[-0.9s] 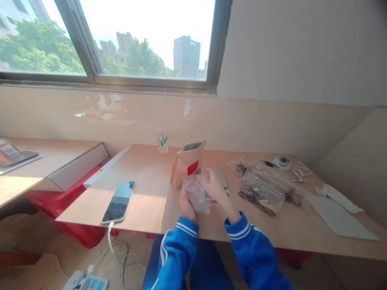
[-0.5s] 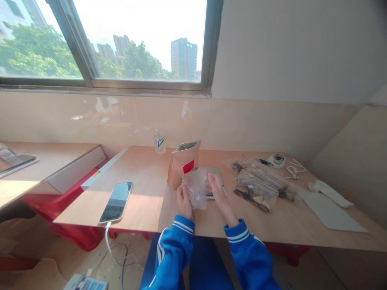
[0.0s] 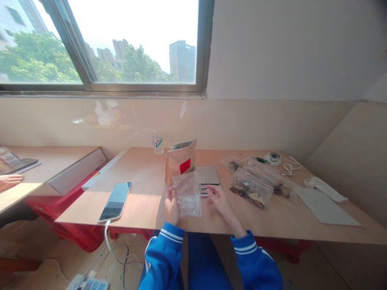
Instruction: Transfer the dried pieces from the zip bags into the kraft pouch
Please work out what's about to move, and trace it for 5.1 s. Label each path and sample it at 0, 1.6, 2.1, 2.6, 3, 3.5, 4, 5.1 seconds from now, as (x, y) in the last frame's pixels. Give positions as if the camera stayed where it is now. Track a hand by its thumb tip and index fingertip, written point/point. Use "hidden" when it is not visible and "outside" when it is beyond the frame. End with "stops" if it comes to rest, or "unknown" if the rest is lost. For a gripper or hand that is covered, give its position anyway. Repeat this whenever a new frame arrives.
clear empty zip bag: (187, 194) (169, 203) stops
clear zip bag of dark dried pieces: (253, 184) (255, 196) (264, 179) (245, 192) (195, 196) (191, 201) (205, 204) (185, 183)
left hand: (174, 190)/(175, 189) (190, 197)/(194, 194) (216, 208)/(220, 208) (229, 204)/(231, 202) (193, 197)/(198, 199) (195, 199)/(201, 202) (188, 200)/(191, 210) unknown
right hand: (207, 190)/(206, 188) (258, 185)/(259, 186) (272, 157)/(272, 156) (264, 186)/(251, 175) (192, 200)/(189, 195) (197, 202)/(193, 199) (225, 199)/(223, 197) (183, 182)/(175, 173)

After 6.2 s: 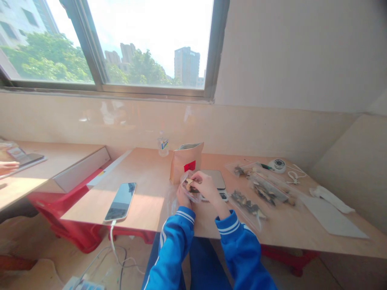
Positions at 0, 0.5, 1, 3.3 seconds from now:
tan and dark dried pieces: (191, 185) (196, 140) (190, 142) hidden
right hand: (190, 182)/(191, 182) (196, 139)/(198, 140) (193, 141)/(189, 140) (191, 199)/(187, 194)

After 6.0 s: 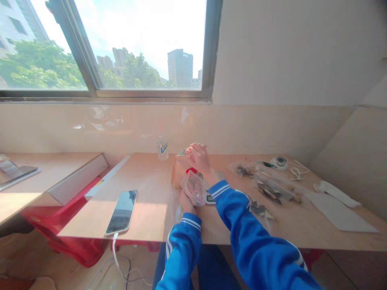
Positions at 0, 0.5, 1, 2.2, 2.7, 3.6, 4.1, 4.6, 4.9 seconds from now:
clear zip bag of dark dried pieces: (193, 188) (193, 188) (196, 190) (197, 186) (198, 187) (217, 190) (230, 206) (213, 203) (186, 208)
small dark dried piece: hidden hidden hidden (210, 178) (196, 142) hidden hidden hidden hidden
left hand: (186, 188)/(190, 185) (185, 187)/(189, 183) (187, 187)/(191, 184) (194, 186)/(194, 188) (191, 186)/(194, 188) (207, 190)/(206, 189) (217, 194)/(216, 190) (200, 182)/(202, 186) (174, 190)/(171, 190)
right hand: (188, 151)/(187, 157) (194, 192)/(195, 197) (197, 200)/(199, 201) (207, 179)/(208, 177) (197, 144)/(197, 143) (224, 178)/(219, 183) (244, 196)/(233, 196) (235, 198)/(226, 199) (247, 205)/(238, 204)

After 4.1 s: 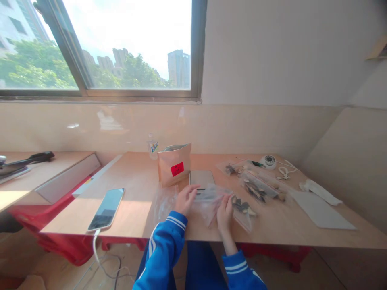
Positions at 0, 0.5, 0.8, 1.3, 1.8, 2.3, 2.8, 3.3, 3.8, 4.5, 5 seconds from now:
clear zip bag of dark dried pieces: (209, 203) (191, 199) (169, 205) (167, 205) stops
clear zip bag of mixed dried pieces: (242, 209) (242, 209) (242, 209) (236, 204) (242, 202) (200, 220) (227, 217) (202, 216) (194, 214) (200, 220) (190, 217)
left hand: (199, 192)/(198, 188) (183, 180)/(185, 184) (158, 188)/(156, 188) (179, 205)/(180, 194) (184, 196)/(187, 196) (202, 212)/(202, 220) (209, 220)/(209, 236) (184, 209)/(200, 202) (188, 211)/(184, 196) (193, 214)/(198, 199) (181, 208)/(185, 198)
right hand: (226, 194)/(217, 194) (216, 196)/(210, 197) (227, 202)/(221, 202) (232, 214)/(233, 209) (246, 206)/(243, 206) (201, 219)/(204, 224) (250, 205)/(250, 210) (222, 207)/(218, 209) (202, 217)/(193, 212) (201, 214)/(199, 199) (190, 216)/(185, 207)

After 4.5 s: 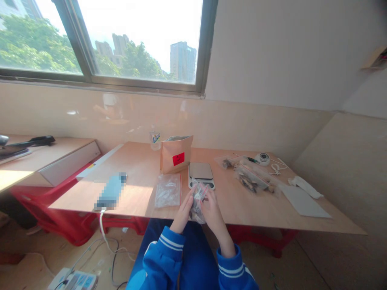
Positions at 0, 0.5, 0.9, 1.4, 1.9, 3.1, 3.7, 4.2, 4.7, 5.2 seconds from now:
clear zip bag of mixed dried pieces: (198, 202) (189, 200) (190, 199) (192, 200) (187, 190) (176, 181) (176, 178) (175, 181) stops
brown dried pieces: hidden hidden (193, 202) (200, 196) (199, 184) hidden hidden hidden hidden hidden
left hand: (194, 196)/(197, 185) (182, 192)/(186, 185) (182, 192)/(191, 190) (186, 196)/(189, 188) (182, 188)/(186, 183) (173, 179)/(177, 176) (169, 176)/(176, 172) stops
right hand: (199, 198)/(199, 185) (190, 198)/(186, 191) (187, 202)/(186, 192) (192, 196)/(193, 187) (197, 184)/(198, 176) (171, 144)/(168, 146) (180, 175)/(175, 176) (177, 183)/(173, 180) (175, 187)/(171, 182) (173, 190)/(172, 181)

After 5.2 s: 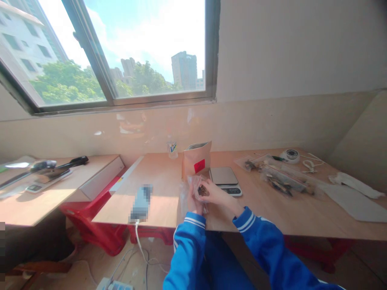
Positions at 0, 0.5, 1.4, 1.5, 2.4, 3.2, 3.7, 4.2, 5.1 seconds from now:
clear zip bag of mixed dried pieces: (199, 191) (200, 189) (200, 189) (200, 187) (198, 186) (203, 185) (205, 182) (205, 184) (201, 182)
dark brown dried pieces: (203, 191) (211, 183) (203, 144) (197, 147) hidden hidden hidden hidden hidden
thin dried piece: hidden hidden hidden hidden hidden hidden hidden (210, 184) (202, 137)
right hand: (200, 199)/(197, 189) (205, 188)/(202, 181) (200, 145)/(196, 143) (200, 147)/(195, 147) (199, 192)/(197, 192) (202, 186)/(204, 182) (206, 182)/(204, 179) (203, 186)/(203, 185) (203, 137)/(203, 136)

